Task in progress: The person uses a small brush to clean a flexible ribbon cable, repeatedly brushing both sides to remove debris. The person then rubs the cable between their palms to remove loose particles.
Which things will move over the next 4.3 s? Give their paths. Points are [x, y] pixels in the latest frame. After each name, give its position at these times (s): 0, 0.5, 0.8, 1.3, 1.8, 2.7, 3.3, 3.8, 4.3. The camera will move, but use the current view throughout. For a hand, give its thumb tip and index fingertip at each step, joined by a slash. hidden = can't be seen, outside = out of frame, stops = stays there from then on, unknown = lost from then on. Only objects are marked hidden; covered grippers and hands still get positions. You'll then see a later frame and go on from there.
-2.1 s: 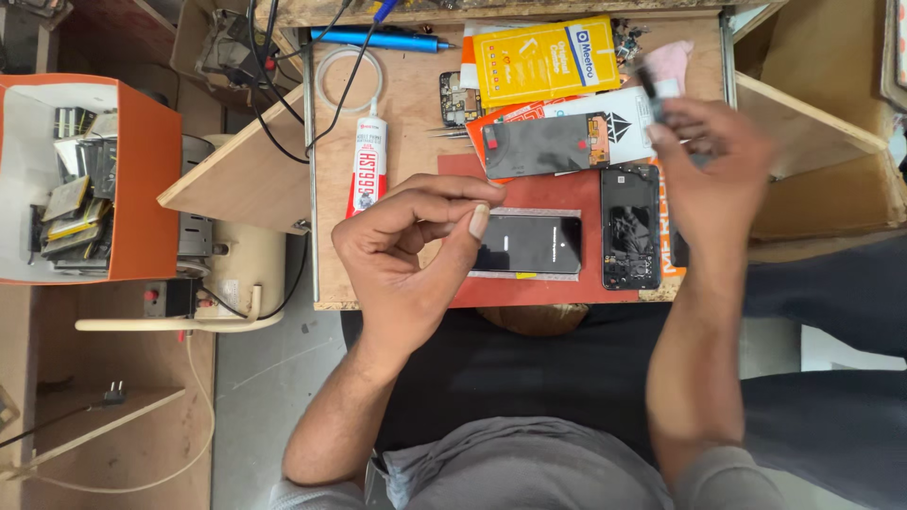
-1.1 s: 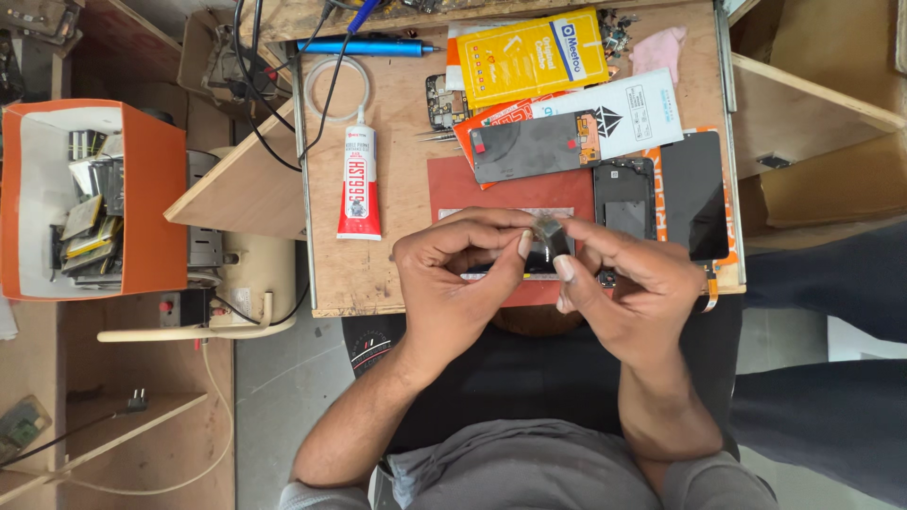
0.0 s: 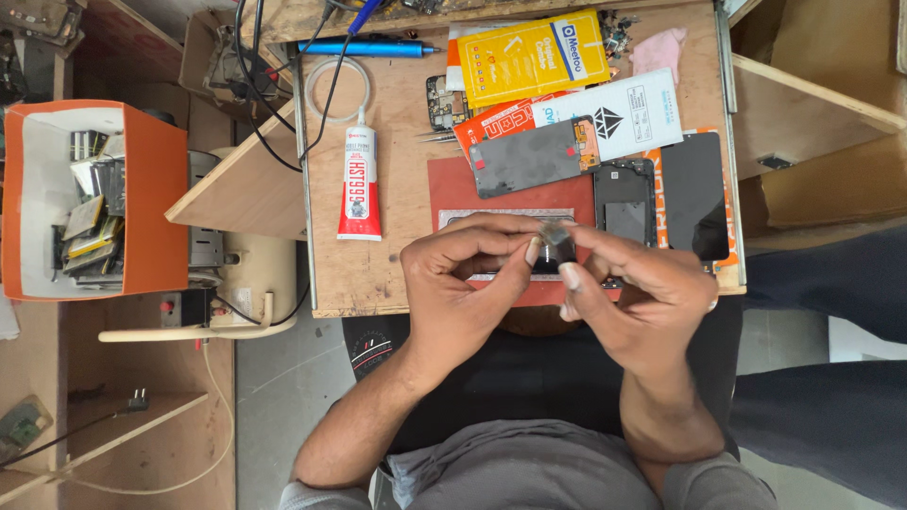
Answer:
small black-handled brush: [565, 259] [585, 256] [584, 256] [574, 257] [577, 266] [582, 271] [582, 270] [585, 266] [628, 247]
tiny flexible ribbon cable: [543, 241] [544, 242] [549, 245] [552, 248] [552, 251] [553, 254] [552, 252] [553, 253] [553, 259]
left hand: [530, 249]/[537, 240] [527, 248]/[536, 246] [534, 251]/[541, 246] [538, 254]/[546, 243] [536, 258]/[544, 247] [536, 261]/[544, 256] [539, 261]/[544, 253] [538, 262]/[543, 254] [536, 263]/[544, 270]
right hand: [570, 258]/[576, 220] [580, 258]/[588, 220] [580, 260]/[588, 218] [577, 264]/[586, 222] [577, 264]/[585, 225] [580, 269]/[587, 229] [581, 268]/[587, 231] [582, 266]/[589, 229] [627, 251]/[632, 222]

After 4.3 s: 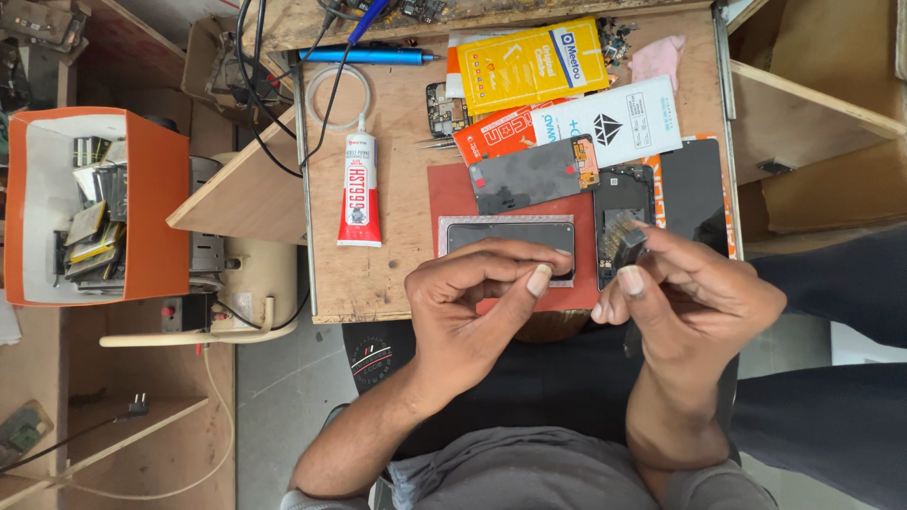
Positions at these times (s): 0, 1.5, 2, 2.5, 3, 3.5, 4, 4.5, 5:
tiny flexible ribbon cable: [554, 269] [573, 295] [569, 298] stops
left hand: [536, 273]/[544, 279] [559, 302]/[564, 285] [556, 309]/[561, 290] [550, 313]/[561, 292] [552, 311]/[566, 290] [550, 311]/[565, 293] stops
right hand: [629, 261]/[634, 232] [577, 298]/[591, 269] [571, 294]/[582, 272] stops

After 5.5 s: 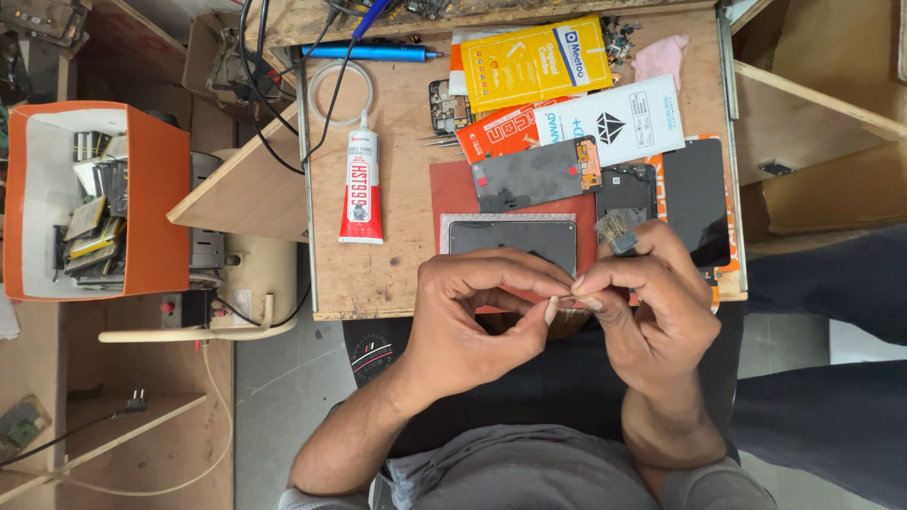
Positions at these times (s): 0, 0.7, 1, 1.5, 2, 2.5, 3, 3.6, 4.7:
small black-handled brush: [626, 246] [625, 246] [625, 248] [628, 245] [625, 247] [625, 244] [637, 240] [643, 240] [614, 289]
tiny flexible ribbon cable: [565, 297] [567, 296] [571, 293] [567, 294] [567, 296] [568, 293] [562, 280] [573, 278] [544, 262]
left hand: [547, 311]/[564, 293] [550, 306]/[567, 289] [555, 305]/[569, 287] [553, 301]/[567, 288] [548, 308]/[562, 289] [548, 307]/[561, 285] [535, 277]/[542, 272] [554, 283]/[562, 272] [529, 266]/[526, 278]
right hand: [574, 297]/[587, 271] [574, 296]/[587, 271] [573, 296]/[589, 268] [573, 293]/[590, 268] [571, 296]/[588, 271] [570, 293]/[586, 268] [575, 280]/[593, 259] [583, 280]/[597, 258] [609, 298]/[625, 249]

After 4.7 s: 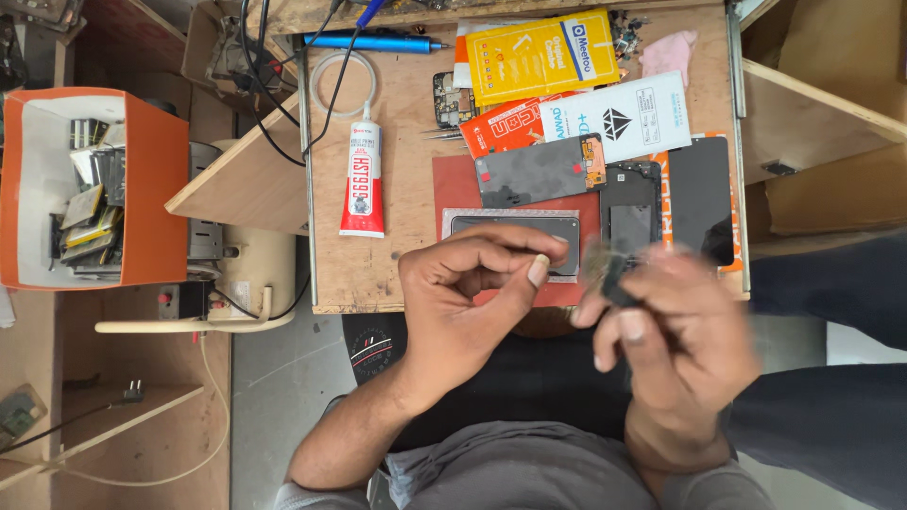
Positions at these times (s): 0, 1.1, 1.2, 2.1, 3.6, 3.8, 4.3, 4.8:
small black-handled brush: [621, 289] [588, 275] [579, 272] [590, 279] [623, 241] [635, 225] [628, 231] [613, 240]
tiny flexible ribbon cable: [550, 261] [549, 257] [548, 258] [550, 259] [555, 261] [582, 262] [579, 275] [577, 278]
left hand: [534, 265]/[531, 276] [534, 268]/[538, 268] [535, 266]/[539, 267] [538, 268]/[542, 265] [540, 268]/[544, 265] [563, 275]/[566, 269] [560, 286]/[569, 272] [564, 291]/[573, 277]
right hand: [615, 298]/[633, 248] [596, 288]/[597, 263] [593, 286]/[592, 258] [590, 292]/[598, 261] [610, 263]/[618, 248] [590, 277]/[618, 238] [597, 258]/[612, 251] [579, 279]/[597, 260]

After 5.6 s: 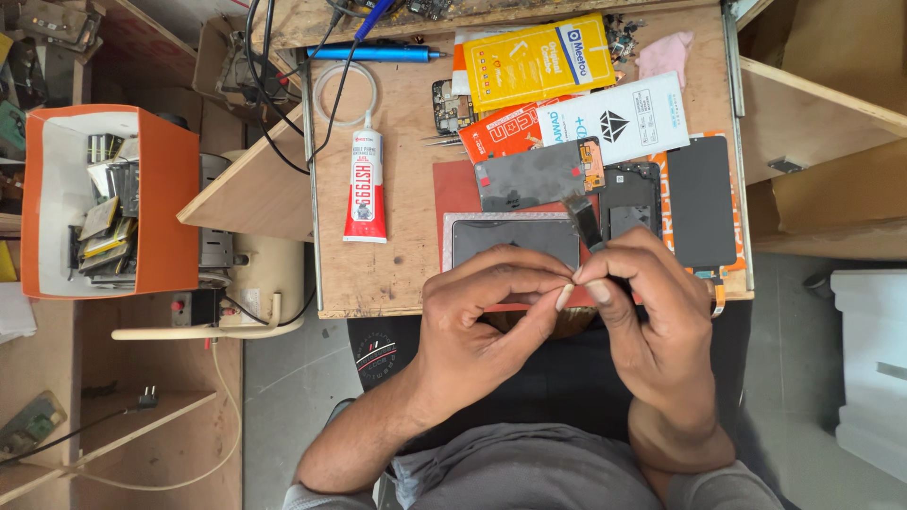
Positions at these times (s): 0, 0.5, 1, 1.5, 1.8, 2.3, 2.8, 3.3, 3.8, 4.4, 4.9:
small black-handled brush: [594, 238] [596, 237] [620, 235] [631, 234] [578, 280] [577, 285] [579, 286] [587, 278] [580, 272] [585, 276] [585, 268]
tiny flexible ribbon cable: [572, 280] [572, 281] [573, 283] [563, 285] [539, 269] [546, 272] stops
left hand: [557, 297]/[566, 280] [556, 295]/[564, 281] [555, 294]/[563, 283] [549, 290]/[547, 290] [530, 275]/[528, 278] [533, 283]/[531, 283] stops
right hand: [581, 276]/[587, 268] [580, 273]/[585, 262] [602, 267]/[610, 262] [631, 264]/[638, 259] [585, 293]/[585, 261] [597, 294]/[601, 267] [586, 298]/[593, 278] [595, 294]/[600, 267] [591, 292]/[598, 265] [592, 291]/[600, 263] [599, 286]/[608, 259]

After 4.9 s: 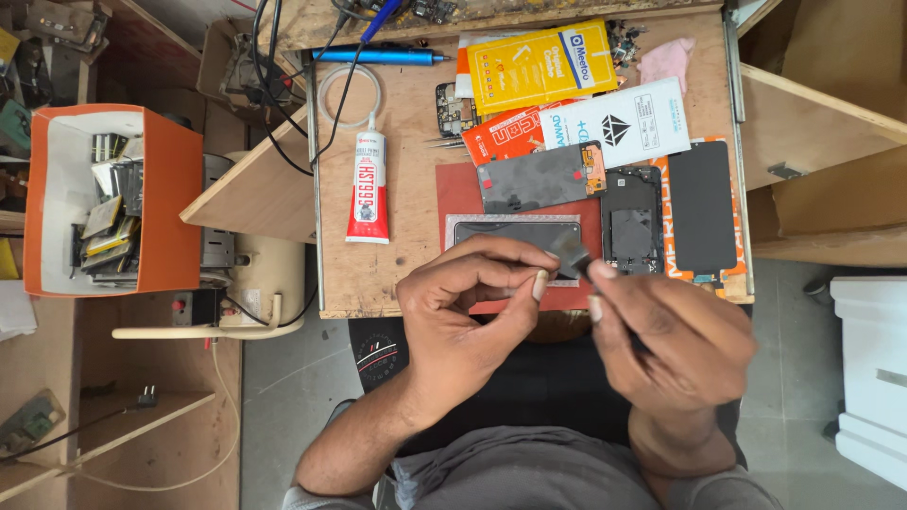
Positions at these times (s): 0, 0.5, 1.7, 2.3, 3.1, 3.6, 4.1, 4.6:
small black-handled brush: [588, 269] [618, 259] [618, 264] [593, 280] [636, 264] [633, 266] [645, 281] [598, 304]
tiny flexible ribbon cable: [550, 273] [573, 286] [570, 301] [565, 319] [598, 308] [588, 310] [565, 297] [553, 282]
left hand: [537, 285]/[536, 282] [555, 297]/[566, 287] [552, 303]/[559, 297] [553, 309]/[562, 315] [547, 308]/[506, 329] [565, 320]/[570, 296] [551, 305]/[551, 296] [532, 294]/[538, 277]
right hand: [602, 288]/[610, 260] [572, 289]/[598, 265] [574, 300]/[596, 269] [565, 317]/[579, 298] [599, 309]/[616, 288] [596, 310]/[614, 286] [637, 300]/[648, 297] [594, 304]/[611, 278]

